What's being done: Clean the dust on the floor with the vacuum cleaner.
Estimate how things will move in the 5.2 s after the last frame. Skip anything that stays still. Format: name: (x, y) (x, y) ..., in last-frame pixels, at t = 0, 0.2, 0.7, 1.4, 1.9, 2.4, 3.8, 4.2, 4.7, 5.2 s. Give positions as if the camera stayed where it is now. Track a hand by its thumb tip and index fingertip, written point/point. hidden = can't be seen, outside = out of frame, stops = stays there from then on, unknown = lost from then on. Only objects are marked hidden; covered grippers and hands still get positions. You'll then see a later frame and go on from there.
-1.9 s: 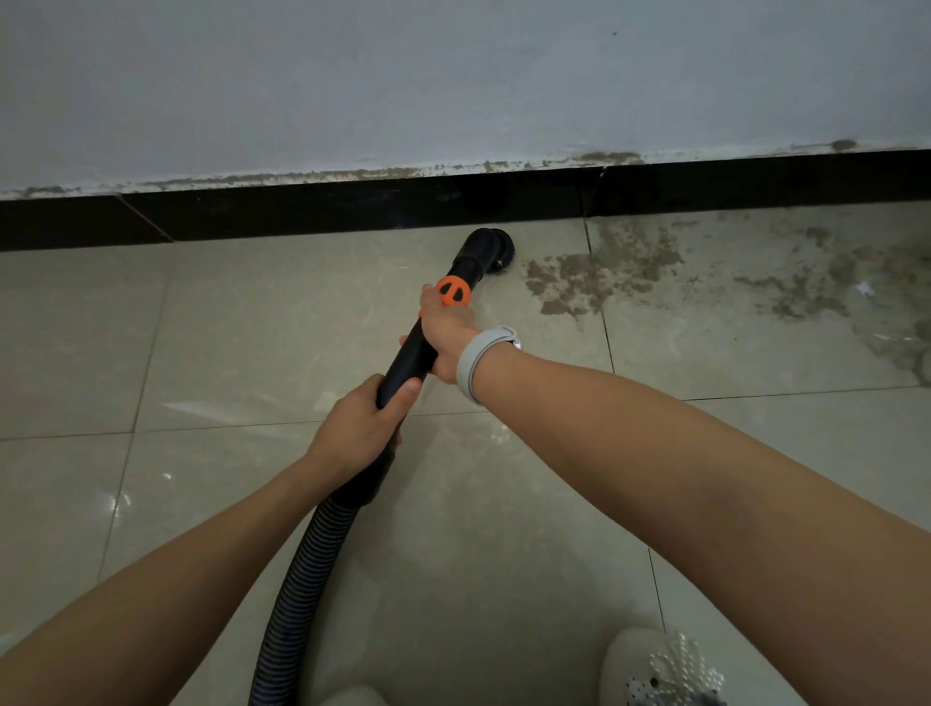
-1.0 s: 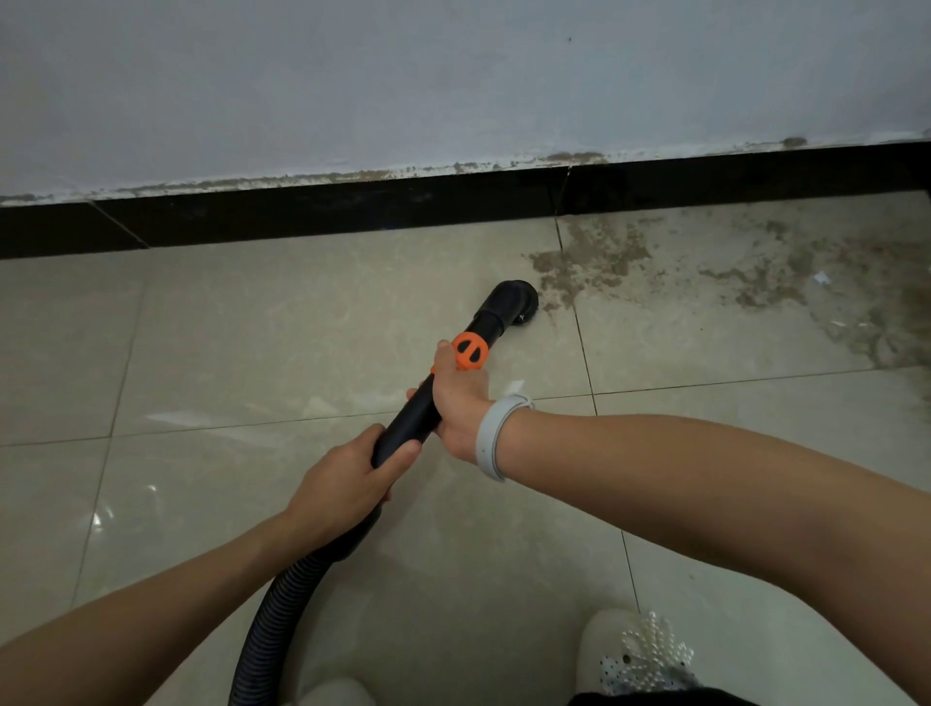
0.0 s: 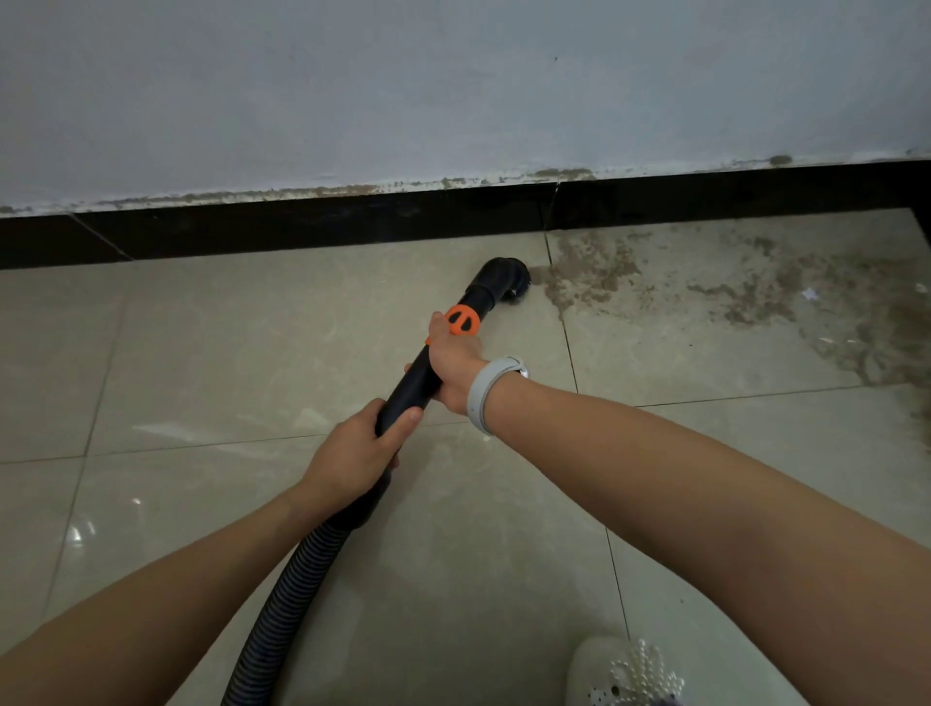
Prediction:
black vacuum cleaner hose and wand with orange collar: (419, 378) (421, 364) (448, 348) (458, 369) (451, 433) (410, 446) (401, 450) (499, 488) (445, 384) (480, 337)
left hand: (417, 405)/(397, 430) (421, 391)/(402, 417) (445, 371)/(425, 399) (454, 391)/(430, 413) (437, 465)/(410, 475) (399, 477)/(365, 494) (383, 476)/(348, 488) (474, 520)/(433, 505) (431, 415)/(396, 434) (482, 363)/(445, 388)
right hand: (430, 312)/(428, 344) (432, 300)/(434, 332) (461, 287)/(454, 320) (477, 307)/(474, 333) (476, 373)/(464, 398) (434, 390)/(425, 415) (432, 390)/(418, 414) (537, 441)/(521, 457) (457, 335)/(452, 357) (485, 284)/(481, 314)

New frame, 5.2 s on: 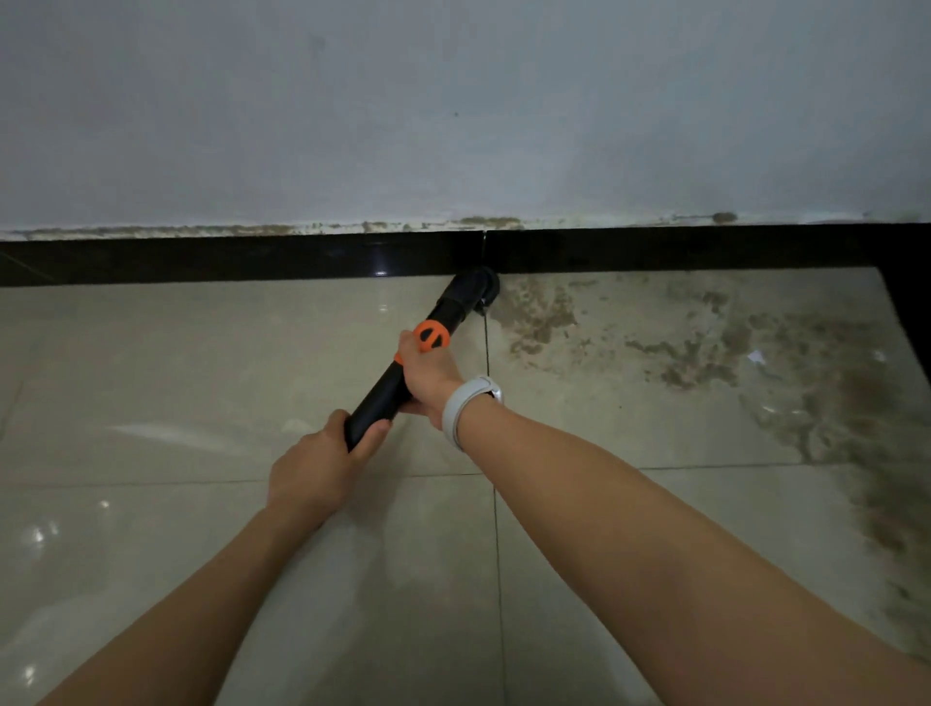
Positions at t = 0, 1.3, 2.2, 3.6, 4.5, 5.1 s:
black vacuum cleaner hose and wand with orange collar: (390, 390) (520, 370) (414, 414) (430, 504) (385, 611) (531, 500)
left hand: (382, 421)/(347, 443) (510, 402)/(470, 405) (404, 447)/(387, 478) (416, 541)/(393, 564) (383, 646)/(353, 681) (523, 524)/(482, 542)
right hand: (400, 335)/(398, 364) (531, 327)/(525, 341) (413, 360)/(414, 381) (445, 435)/(435, 460) (404, 532)/(392, 571) (551, 450)/(537, 474)

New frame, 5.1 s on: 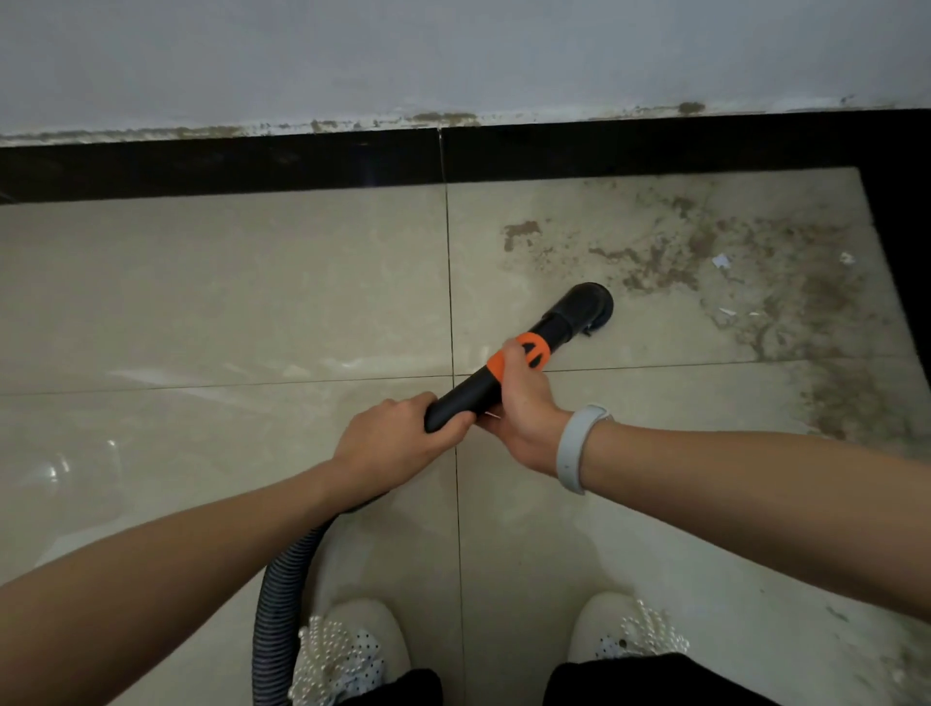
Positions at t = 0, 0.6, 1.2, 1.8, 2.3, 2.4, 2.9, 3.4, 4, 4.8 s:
black vacuum cleaner hose and wand with orange collar: (477, 392) (407, 342) (445, 315) (466, 338) (524, 337) (529, 352) (470, 349) (548, 366) (588, 343) (476, 327)
left hand: (466, 411)/(430, 430) (406, 360)/(390, 395) (446, 330)/(424, 367) (463, 358)/(440, 387) (523, 353)/(493, 380) (524, 368)/(492, 389) (467, 368)/(437, 396) (545, 383)/(510, 403) (582, 362)/(535, 371) (474, 350)/(437, 371)
right hand: (499, 346)/(484, 369) (417, 293)/(410, 322) (461, 267)/(452, 295) (487, 291)/(473, 321) (547, 290)/(529, 316) (551, 310)/(533, 332) (486, 304)/(473, 330) (571, 324)/(557, 345) (609, 305)/(594, 323) (487, 283)/(480, 304)

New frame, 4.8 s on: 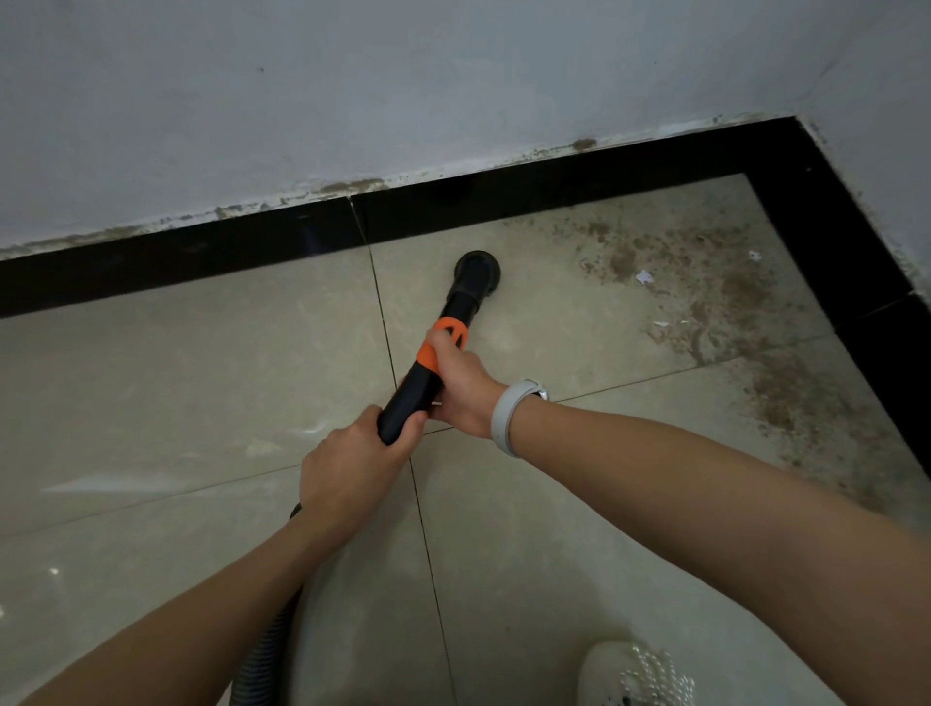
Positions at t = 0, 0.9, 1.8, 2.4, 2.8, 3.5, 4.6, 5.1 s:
black vacuum cleaner hose and wand with orange collar: (417, 387) (489, 312) (654, 268) (689, 273) (700, 281) (634, 256) (476, 370) (515, 354)
left hand: (417, 413)/(384, 441) (492, 329)/(452, 342) (640, 301)/(601, 289) (668, 307)/(637, 293) (675, 308)/(644, 293) (606, 285)/(576, 271) (467, 410)/(432, 435) (508, 381)/(476, 414)
right hand: (421, 340)/(418, 362) (505, 268)/(497, 287) (675, 223)/(659, 242) (722, 234)/(699, 253) (732, 247)/(710, 275) (662, 217)/(646, 242) (487, 315)/(481, 340) (532, 298)/(524, 322)

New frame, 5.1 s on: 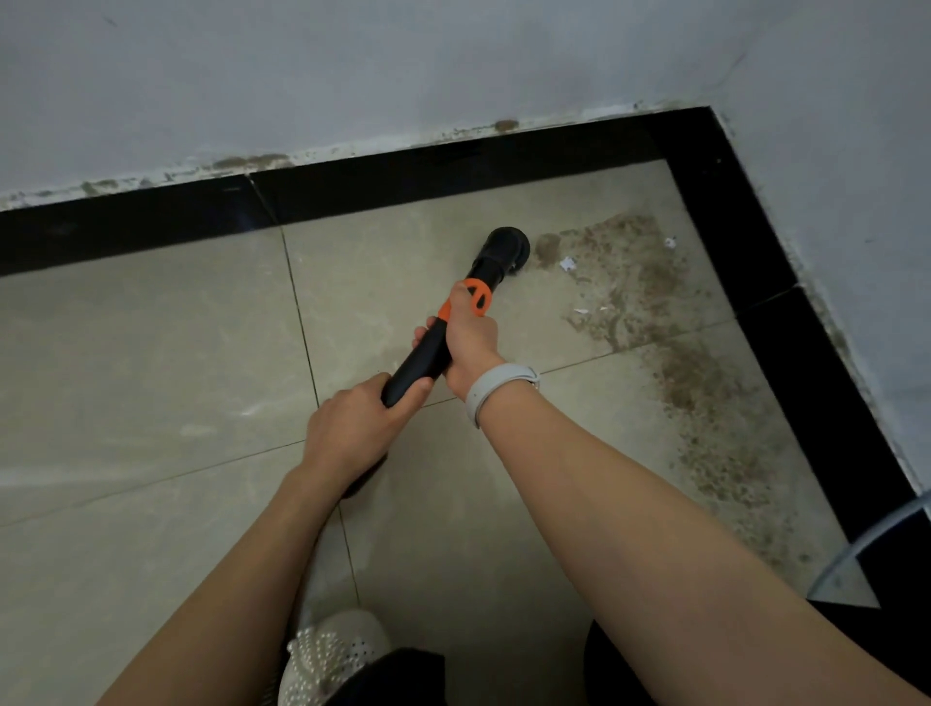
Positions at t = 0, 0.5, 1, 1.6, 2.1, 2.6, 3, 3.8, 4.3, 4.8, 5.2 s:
black vacuum cleaner hose and wand with orange collar: (432, 348) (444, 356) (465, 326) (480, 310) (483, 341) (517, 281) (531, 284) (565, 274) (484, 345) (459, 397) (431, 398)
left hand: (424, 378)/(393, 410) (435, 383)/(407, 412) (459, 349)/(425, 376) (471, 330)/(442, 367) (473, 362)/(447, 393) (510, 297)/(484, 333) (529, 299)/(499, 334) (566, 291)/(520, 320) (474, 371)/(439, 394) (448, 421)/(414, 437) (424, 415)/(393, 424)
right hand: (450, 290)/(442, 315) (469, 297)/(459, 319) (487, 269)/(475, 295) (500, 253)/(493, 283) (505, 285)/(498, 315) (537, 227)/(530, 256) (556, 231)/(545, 261) (585, 224)/(568, 251) (505, 296)/(492, 322) (484, 344)/(467, 376) (456, 345)/(438, 380)

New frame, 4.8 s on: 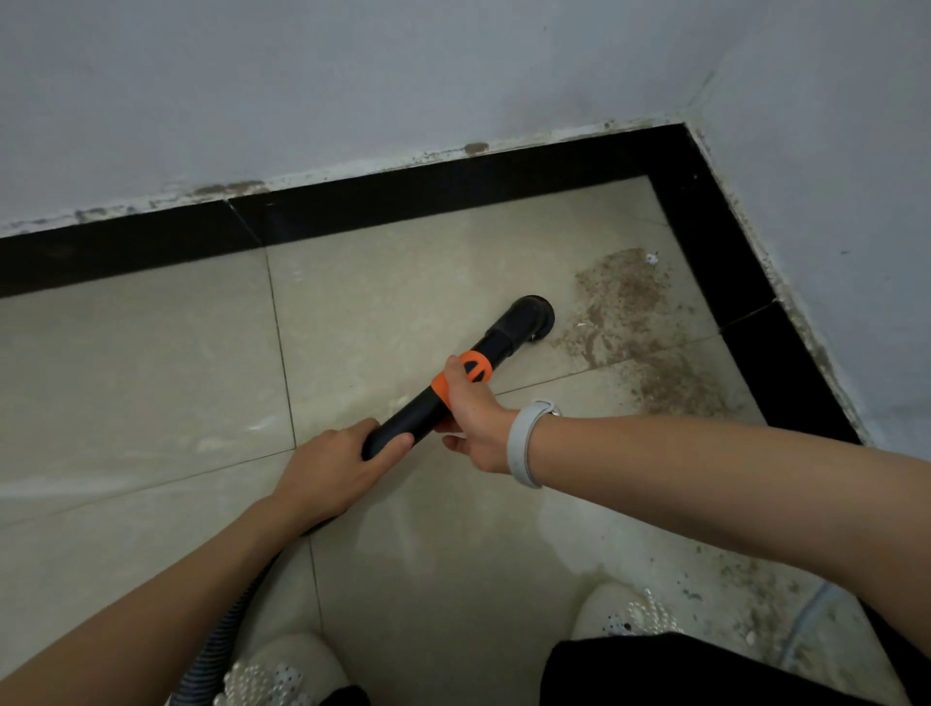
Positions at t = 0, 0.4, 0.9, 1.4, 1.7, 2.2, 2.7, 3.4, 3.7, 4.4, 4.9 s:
black vacuum cleaner hose and wand with orange collar: (423, 412) (397, 412) (281, 444) (226, 493) (114, 576) (264, 516) (437, 418) (469, 411) (459, 389) (484, 335) (477, 351)
left hand: (407, 435)/(379, 451) (387, 429)/(359, 438) (268, 462)/(241, 477) (215, 514)/(180, 536) (129, 554)/(106, 582) (291, 509)/(257, 515) (468, 409)/(431, 413) (488, 417)/(458, 409) (457, 408)/(431, 397) (476, 361)/(441, 359) (464, 389)/(439, 378)
right hand: (449, 359)/(433, 391) (421, 360)/(407, 394) (435, 456)/(418, 411) (308, 372)/(312, 395) (219, 447)/(218, 468) (364, 420)/(355, 434) (519, 357)/(506, 372) (513, 354)/(521, 374) (504, 320)/(506, 340) (506, 283)/(513, 298) (494, 305)/(504, 315)

